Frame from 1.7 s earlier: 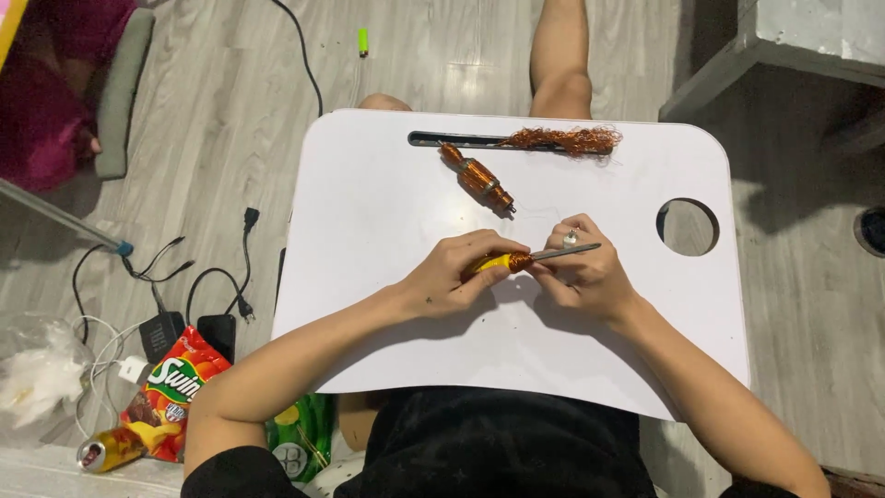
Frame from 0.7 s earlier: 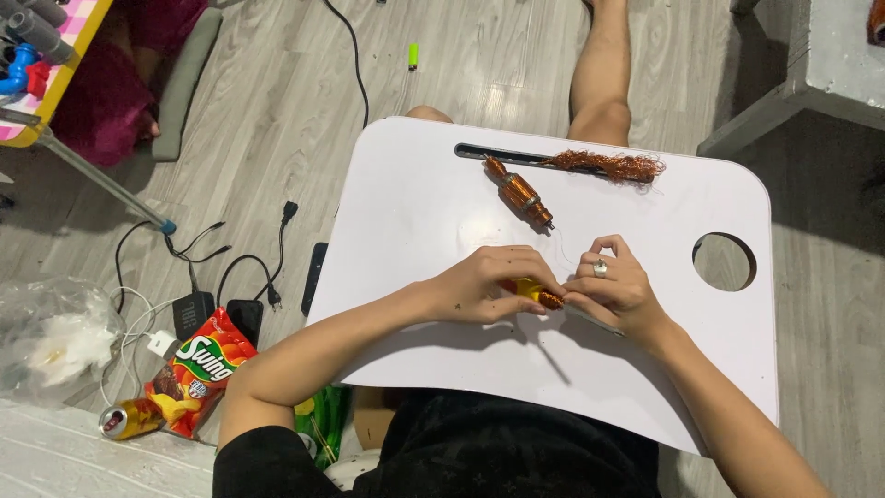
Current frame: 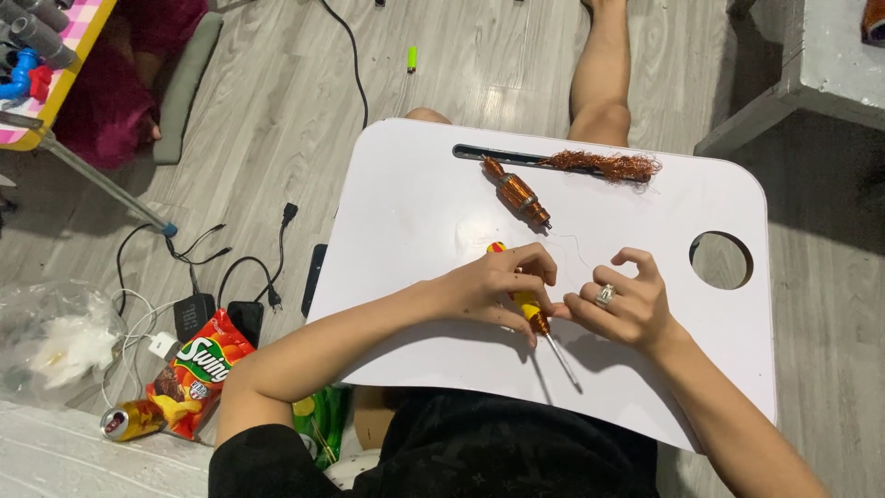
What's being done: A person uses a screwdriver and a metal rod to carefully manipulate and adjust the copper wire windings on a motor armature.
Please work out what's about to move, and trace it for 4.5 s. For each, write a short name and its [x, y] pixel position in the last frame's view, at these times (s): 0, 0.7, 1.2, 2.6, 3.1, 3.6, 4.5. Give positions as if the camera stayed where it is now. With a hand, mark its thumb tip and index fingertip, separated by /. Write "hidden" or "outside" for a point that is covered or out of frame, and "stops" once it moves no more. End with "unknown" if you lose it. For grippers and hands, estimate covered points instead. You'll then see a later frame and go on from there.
yellow-handled screwdriver: [535, 317] [545, 319] [549, 291] [554, 297] [556, 302] [559, 298] [555, 306]
left hand: [539, 342]/[548, 311] [541, 336]/[541, 308] [546, 300]/[550, 276] [546, 299]/[561, 285] [549, 308]/[563, 290] [550, 304]/[554, 286] [549, 317]/[547, 296]
right hand: [555, 291]/[574, 300] [553, 298]/[567, 303] [556, 296]/[565, 292] [560, 292]/[570, 298] [564, 293]/[570, 298] [560, 295]/[570, 295] [557, 311]/[550, 291]

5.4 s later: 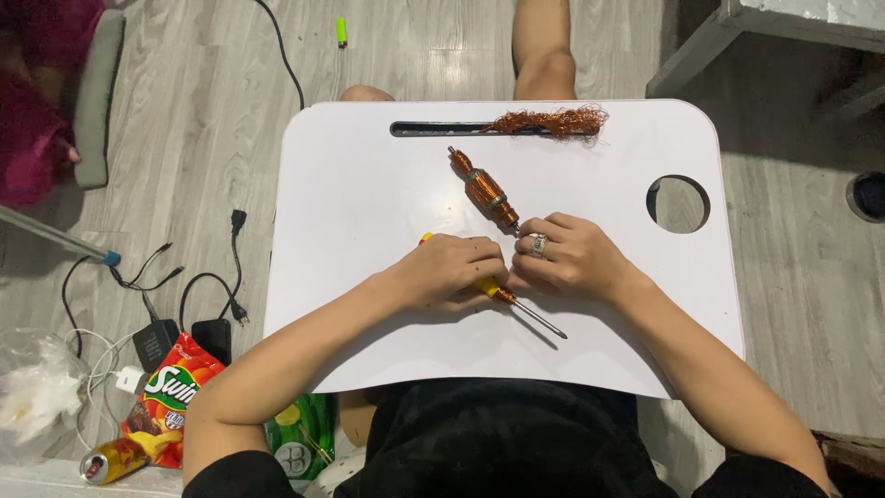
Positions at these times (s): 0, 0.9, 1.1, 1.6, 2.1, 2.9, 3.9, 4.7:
yellow-handled screwdriver: [501, 292] [501, 286] [501, 289] [500, 290] [500, 294] [498, 289] [495, 291] [479, 226]
copper-wound motor armature: [484, 191] [488, 197] [488, 206] [486, 210] [485, 221] [504, 218] [604, 254] [604, 254]
left hand: [501, 301]/[497, 280] [503, 299]/[498, 263] [502, 301]/[498, 265] [498, 302]/[496, 278] [495, 304]/[497, 279] [497, 295]/[497, 275] [491, 304]/[487, 283] [481, 237]/[481, 221]
right hand: [502, 269]/[527, 265] [513, 248]/[526, 252] [515, 247]/[526, 251] [521, 242]/[522, 249] [529, 227]/[524, 223] [565, 184]/[573, 174] [686, 134]/[683, 136] [642, 167]/[643, 127]

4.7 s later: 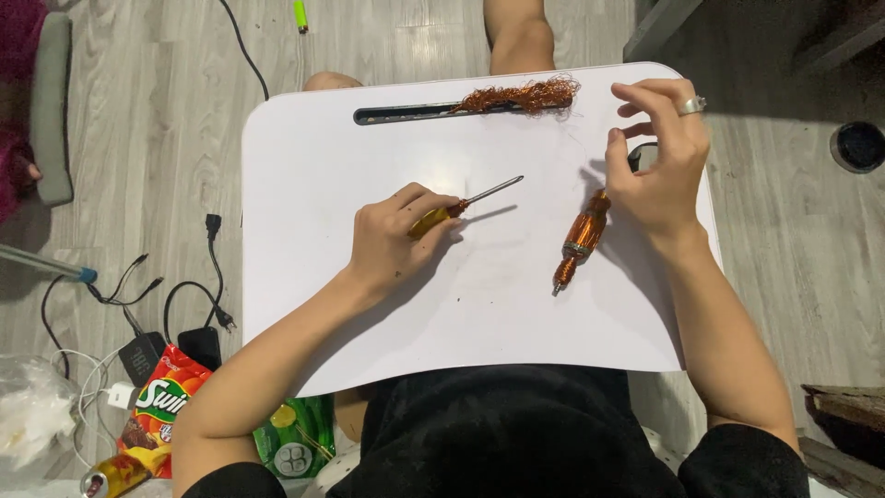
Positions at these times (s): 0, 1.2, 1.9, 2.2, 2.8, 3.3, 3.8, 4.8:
yellow-handled screwdriver: [454, 209] [465, 221] [473, 254] [458, 229] [474, 255] [463, 251] [452, 238] [473, 274]
left hand: [457, 221]/[455, 204] [465, 238]/[464, 207] [478, 259]/[482, 227] [462, 235]/[466, 222] [478, 262]/[484, 249] [475, 257]/[479, 249] [467, 241]/[465, 235] [482, 280]/[484, 276]
right hand: [618, 134]/[616, 90] [501, 231]/[489, 229] [499, 231]/[513, 236] [495, 240]/[505, 243] [511, 223]/[507, 228] [510, 210]/[511, 217] [498, 227]/[506, 234] [492, 221]/[499, 225]

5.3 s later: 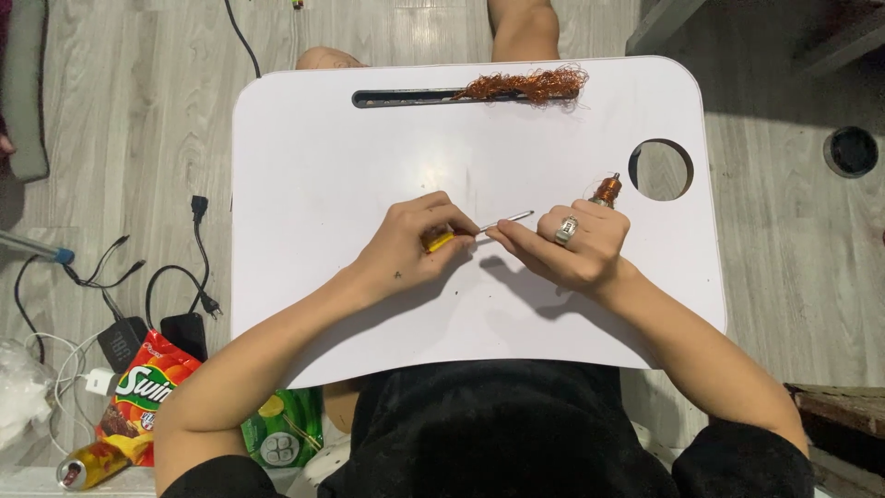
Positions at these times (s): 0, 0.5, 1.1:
yellow-handled screwdriver: [460, 235] [467, 221] [466, 265]
left hand: [472, 239]/[474, 233] [464, 227]/[473, 216] [475, 273]/[485, 246]
right hand: [504, 228]/[506, 226] [490, 236]/[495, 241] [504, 214]/[507, 214]

